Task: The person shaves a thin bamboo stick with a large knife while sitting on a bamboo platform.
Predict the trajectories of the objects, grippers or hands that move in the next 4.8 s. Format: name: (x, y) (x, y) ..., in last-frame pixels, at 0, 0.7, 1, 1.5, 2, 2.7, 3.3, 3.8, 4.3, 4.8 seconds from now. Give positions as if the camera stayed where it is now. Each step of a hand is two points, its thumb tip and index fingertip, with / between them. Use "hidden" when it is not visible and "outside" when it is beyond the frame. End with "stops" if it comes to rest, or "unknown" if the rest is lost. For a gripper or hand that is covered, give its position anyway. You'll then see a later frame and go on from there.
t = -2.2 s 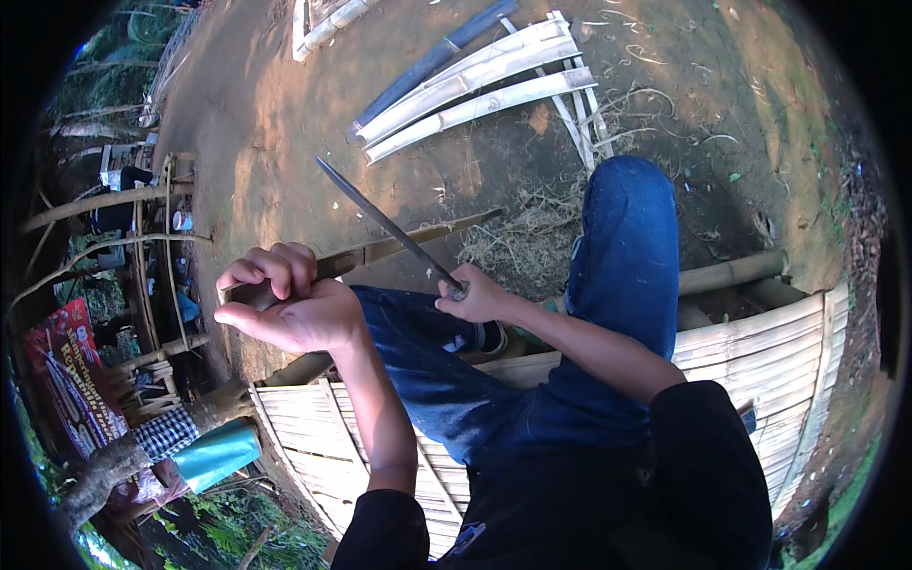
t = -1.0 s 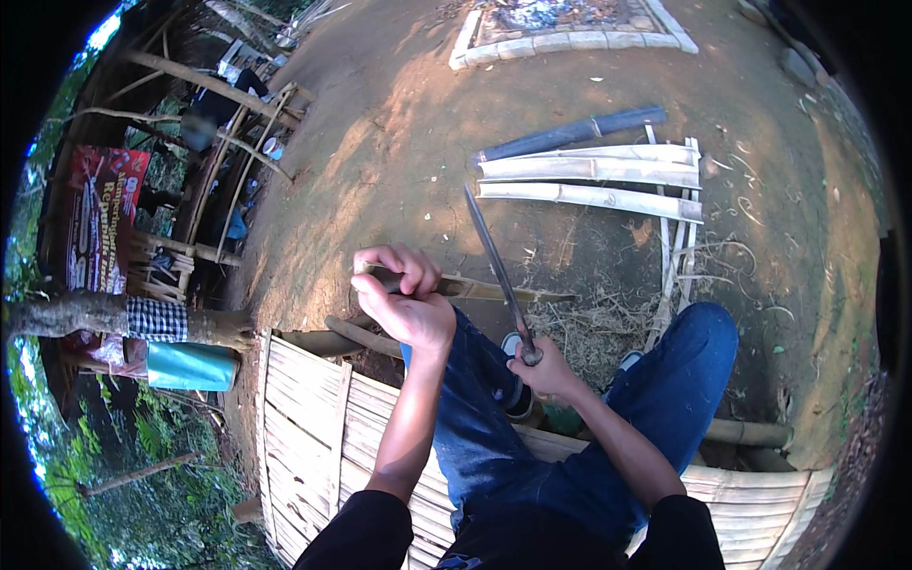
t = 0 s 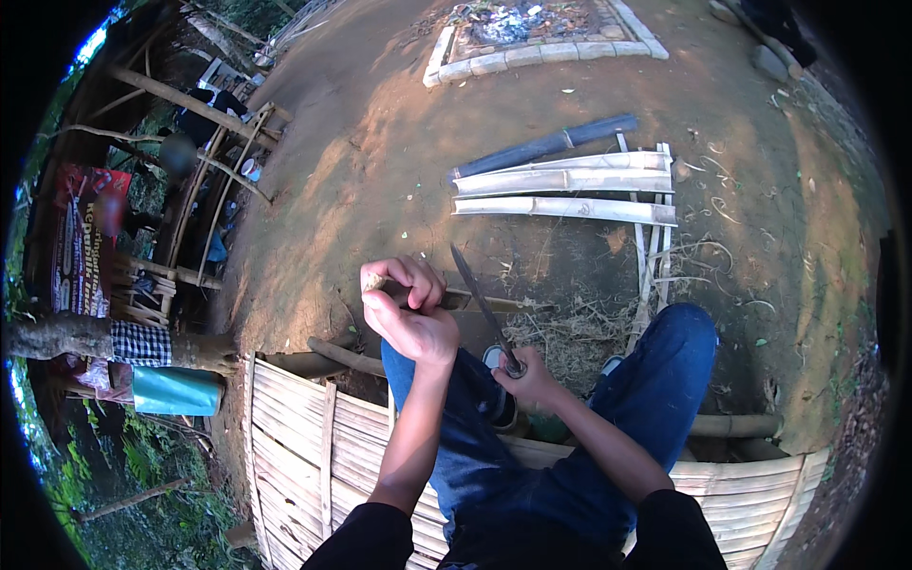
large dark knife: (486, 312) (520, 306) (490, 311) (498, 305) (507, 295) (518, 303) (534, 322) (509, 303) (525, 301) (494, 286)
thin brown bamboo stick: (456, 299) (447, 313) (455, 328) (453, 332) (448, 333) (441, 330) (444, 330) (431, 327) (434, 318) (450, 317)
left hand: (357, 296)/(407, 279) (344, 313)/(390, 297) (352, 340)/(396, 317) (346, 335)/(388, 318) (354, 330)/(399, 312) (347, 336)/(390, 316) (356, 334)/(400, 312) (344, 333)/(390, 310) (343, 319)/(389, 300) (366, 320)/(413, 295)
right hand: (499, 369)/(510, 371) (506, 357)/(516, 360) (499, 365)/(511, 365) (503, 369)/(511, 369) (507, 369)/(515, 369) (525, 355)/(534, 366) (530, 353)/(541, 364) (512, 359)/(528, 362) (515, 342)/(531, 360) (510, 349)/(523, 350)

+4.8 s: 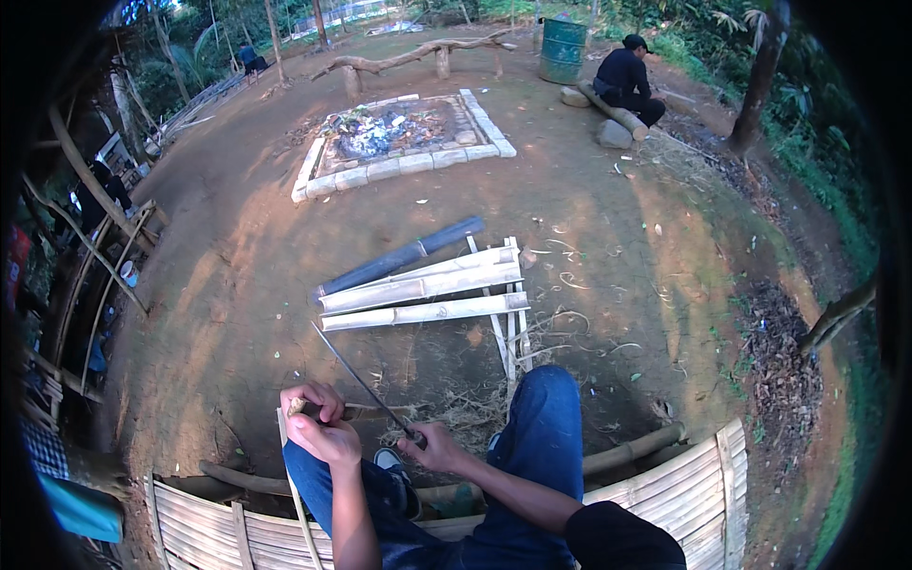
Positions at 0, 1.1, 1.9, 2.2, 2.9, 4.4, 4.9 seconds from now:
large dark knife: (372, 392) (393, 373) (406, 412) (382, 392) (373, 409) (383, 401) (377, 411)
thin brown bamboo stick: (352, 412) (376, 390) (406, 373) (394, 362) (356, 393) stops
left hand: (287, 421)/(317, 400) (288, 377)/(321, 367) (412, 380)/(416, 359) (396, 430)/(407, 356) (358, 447)/(380, 391) (364, 447)/(387, 391) unknown
right hand: (398, 443)/(410, 443) (435, 423)/(435, 420) (453, 444)/(447, 425) (452, 431)/(472, 410) (463, 449)/(501, 419) (458, 445)/(493, 410) (452, 448)/(487, 412)

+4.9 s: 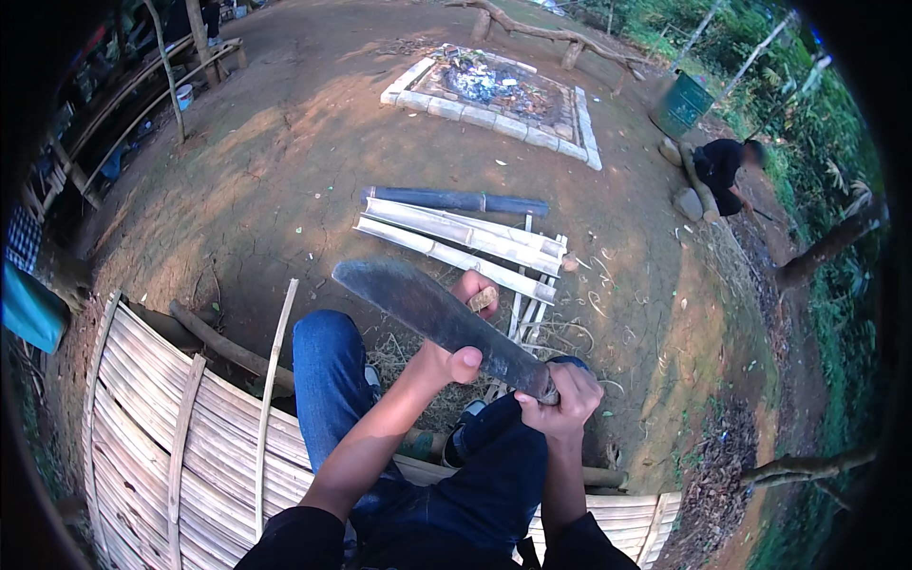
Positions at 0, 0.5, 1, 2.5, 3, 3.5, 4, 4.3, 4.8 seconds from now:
large dark knife: (447, 323) (440, 325) (425, 335) (423, 339) (421, 341) (419, 342) stops
thin brown bamboo stick: (483, 298) (475, 299) (468, 307) (448, 305) (441, 308) (441, 309) (435, 304) (439, 306) (437, 312)
right hand: (508, 388)/(547, 370) (502, 388)/(542, 377) (497, 392)/(535, 375) (491, 391)/(528, 378) stops

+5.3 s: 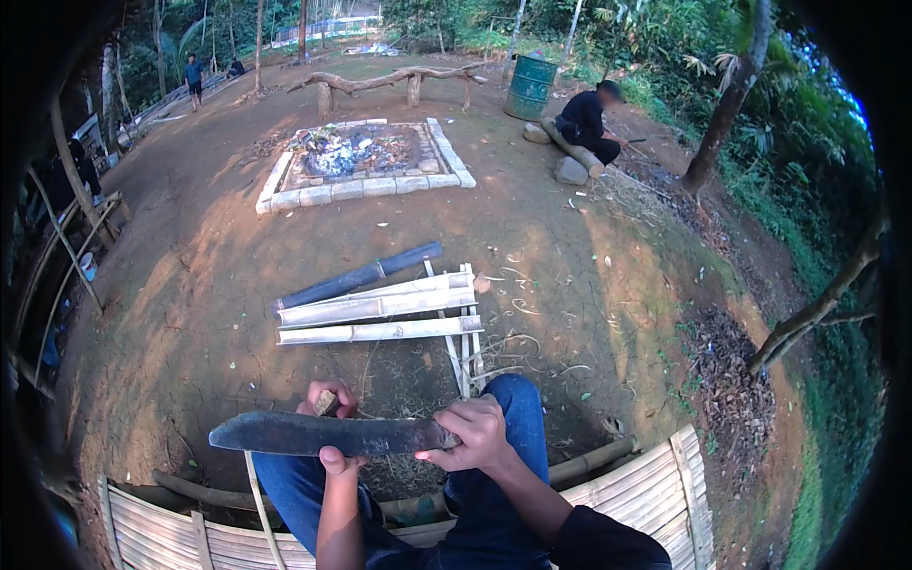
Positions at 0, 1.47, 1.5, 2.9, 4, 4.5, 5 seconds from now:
large dark knife: (339, 436) (330, 440) (330, 440) (325, 454) (338, 395) (348, 424) (340, 395)
thin brown bamboo stick: (326, 403) (328, 408) (327, 408) (319, 421) (269, 419) (291, 417) (322, 403)
left hand: (332, 451)/(342, 398) (316, 475)/(345, 405) (316, 476)/(344, 405) (322, 489)/(331, 408) (257, 428)/(277, 410) (228, 417)/(258, 407) (238, 400)/(270, 390)
right hand: (415, 451)/(445, 425) (411, 454)/(438, 428) (411, 455)/(438, 428) (404, 465)/(427, 443) (386, 445)/(388, 474) (379, 457)/(388, 483) (370, 443)/(374, 469)

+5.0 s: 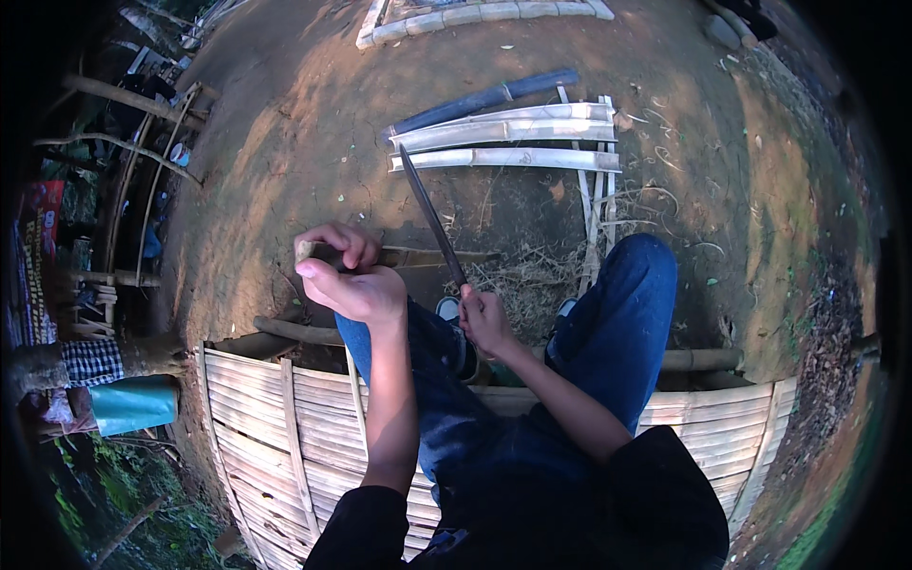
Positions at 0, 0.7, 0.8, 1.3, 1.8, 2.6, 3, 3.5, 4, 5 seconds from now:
large dark knife: (439, 232) (428, 222) (473, 259) (414, 195) (480, 263) (451, 248) (422, 241) (447, 237) (481, 271) hidden
thin brown bamboo stick: (392, 256) (404, 269) (410, 272) (451, 271) (418, 276) (413, 272) (414, 275) (412, 275) (403, 257) (440, 245)
left hand: (274, 268)/(325, 244) (283, 282)/(337, 259) (292, 286)/(348, 264) (354, 285)/(403, 257) (286, 304)/(349, 278) (264, 299)/(325, 275) (266, 310)/(330, 283) (275, 305)/(334, 278) (272, 256)/(321, 256) (319, 230)/(358, 235)
right hand: (469, 291)/(470, 321) (461, 281)/(466, 310) (487, 287)/(490, 319) (465, 279)/(467, 309) (487, 290)/(483, 324) (463, 295)/(462, 326) (452, 301)/(455, 312) (454, 293)/(463, 318) (478, 296)/(475, 327) (483, 338)/(487, 332)

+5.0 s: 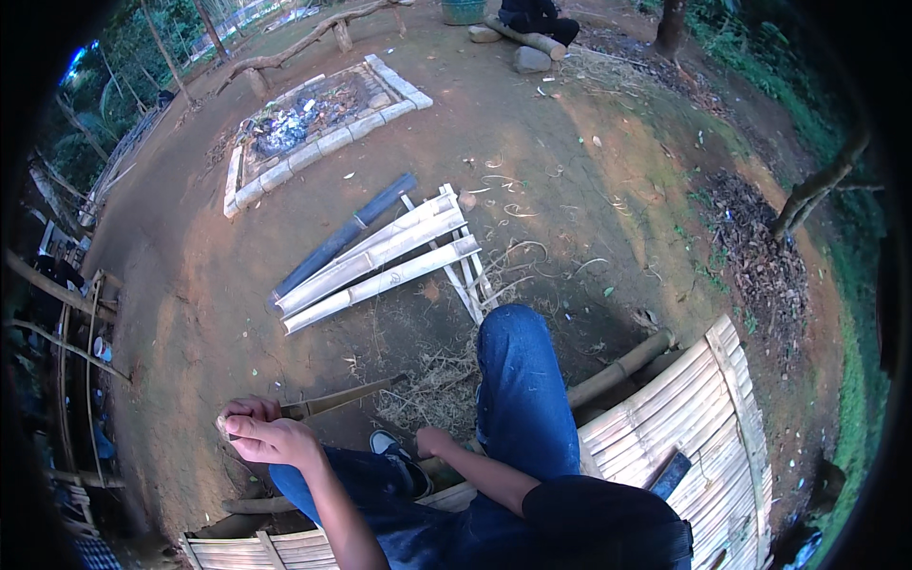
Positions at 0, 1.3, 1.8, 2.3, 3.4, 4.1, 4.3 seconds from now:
large dark knife: hidden hidden hidden hidden (377, 393) (352, 378) (305, 328)
thin brown bamboo stick: (311, 406) (348, 452) (321, 446) (293, 426) (303, 382) (236, 416) (251, 401)
left hand: (221, 423)/(251, 417) (291, 492)/(307, 469) (252, 463)/(274, 449) (203, 446)/(230, 440) (200, 374)/(229, 372) (227, 419)/(253, 400) (246, 408)/(274, 390)
right hand: (421, 452)/(423, 446) (441, 454)/(442, 458) (459, 465)/(459, 461) (428, 408)/(439, 400) (382, 431)/(401, 437) (384, 436)/(405, 435) (365, 422)/(383, 415)

